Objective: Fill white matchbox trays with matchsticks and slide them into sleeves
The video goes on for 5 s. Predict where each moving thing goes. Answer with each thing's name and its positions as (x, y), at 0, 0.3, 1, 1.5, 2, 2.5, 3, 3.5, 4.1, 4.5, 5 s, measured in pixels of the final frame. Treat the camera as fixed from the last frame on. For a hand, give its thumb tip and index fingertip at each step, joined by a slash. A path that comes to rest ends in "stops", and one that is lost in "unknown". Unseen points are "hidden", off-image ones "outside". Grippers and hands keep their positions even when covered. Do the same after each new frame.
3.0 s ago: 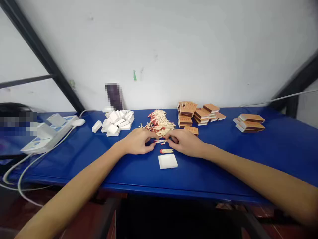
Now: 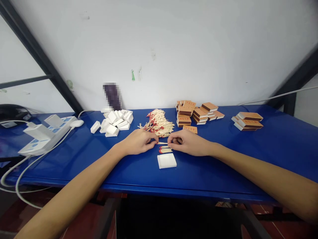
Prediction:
left hand: (154, 143)/(158, 144) (156, 144)/(159, 145) (158, 147)/(160, 148) (157, 146)/(156, 148) (157, 145)/(157, 147) (156, 146)/(160, 147) (155, 147)/(160, 148) (154, 147)/(160, 149) (148, 136)/(152, 136) (153, 140)/(155, 139) (154, 141)/(156, 140)
right hand: (169, 146)/(170, 149) (169, 143)/(169, 145) (174, 144)/(169, 146) (172, 144)/(171, 147) (170, 142)/(171, 144) (174, 142)/(171, 146) (173, 145)/(172, 146) (173, 144)/(172, 148) (173, 140)/(164, 139) (171, 137)/(167, 135) (172, 138)/(170, 140)

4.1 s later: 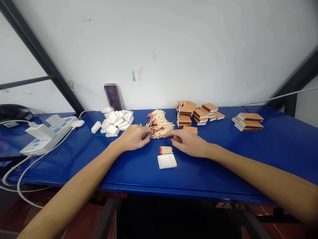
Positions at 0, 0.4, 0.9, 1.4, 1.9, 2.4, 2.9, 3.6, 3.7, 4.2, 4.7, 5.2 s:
small bunch of red-tipped matchsticks: hidden hidden (163, 138) (163, 139) (165, 139) (165, 141) (166, 141) (165, 142) (165, 142) (165, 143) stops
left hand: (149, 136)/(152, 137) (154, 140)/(155, 139) (154, 141)/(156, 140) (156, 141)/(161, 137) (156, 141)/(162, 140) (156, 143)/(161, 142) (158, 144)/(161, 144) (158, 143)/(161, 143) (159, 143)/(161, 143) (159, 144)/(161, 144) stops
right hand: (174, 140)/(165, 139) (171, 137)/(167, 135) (172, 138)/(170, 140) (172, 140)/(172, 141) (174, 141)/(172, 141) (172, 141)/(172, 143) (174, 141)/(173, 141) (174, 143)/(175, 145) (174, 144)/(174, 146) (171, 143)/(170, 145) (169, 143)/(167, 142) (168, 144)/(167, 145)

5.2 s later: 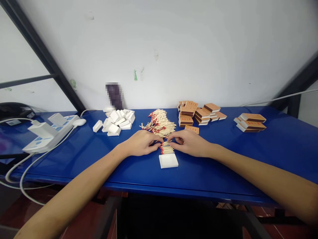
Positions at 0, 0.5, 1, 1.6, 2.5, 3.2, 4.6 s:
right hand: (170, 144)/(168, 144) (172, 143)/(170, 147) (175, 143)/(171, 145) (173, 142)/(170, 144) (176, 138)/(171, 139) (175, 141)/(174, 143) (171, 141)/(165, 139)

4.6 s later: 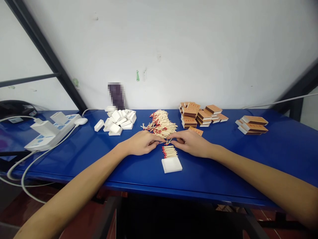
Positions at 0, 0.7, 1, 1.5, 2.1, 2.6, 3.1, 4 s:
left hand: (157, 143)/(166, 143) (160, 143)/(166, 144) (155, 141)/(158, 138) (156, 139)/(156, 140) (160, 143)/(162, 143) (163, 144)/(163, 145) stops
right hand: (173, 142)/(166, 140) (172, 142)/(170, 142) (171, 142)/(172, 144) (172, 142)/(173, 144) (171, 142)/(172, 144) (172, 144)/(172, 146) (180, 143)/(172, 146) (173, 142)/(169, 144)

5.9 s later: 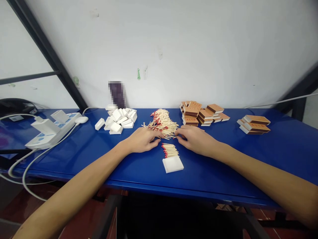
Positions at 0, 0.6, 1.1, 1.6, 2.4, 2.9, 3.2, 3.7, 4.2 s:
left hand: (158, 141)/(163, 139) (159, 140)/(164, 139) (159, 141)/(164, 139) (158, 141)/(165, 139) (156, 137)/(157, 137) (157, 137)/(158, 138) (158, 136)/(158, 136) (158, 135)/(158, 136) (161, 133)/(160, 135)
right hand: (178, 137)/(177, 139) (177, 139)/(179, 142) (177, 135)/(179, 138) (174, 138)/(172, 140) (171, 138)/(167, 140) (173, 139)/(167, 140) (173, 139)/(167, 139) (174, 141)/(169, 140) (172, 141)/(170, 141)

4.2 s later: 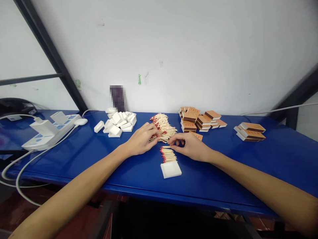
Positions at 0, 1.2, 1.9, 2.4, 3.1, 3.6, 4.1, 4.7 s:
right hand: (171, 146)/(168, 146) (172, 147)/(172, 149) (172, 144)/(172, 146) (170, 147)/(173, 150) (173, 147)/(168, 149) (172, 145)/(168, 147) (171, 144)/(167, 148) (174, 142)/(170, 145)

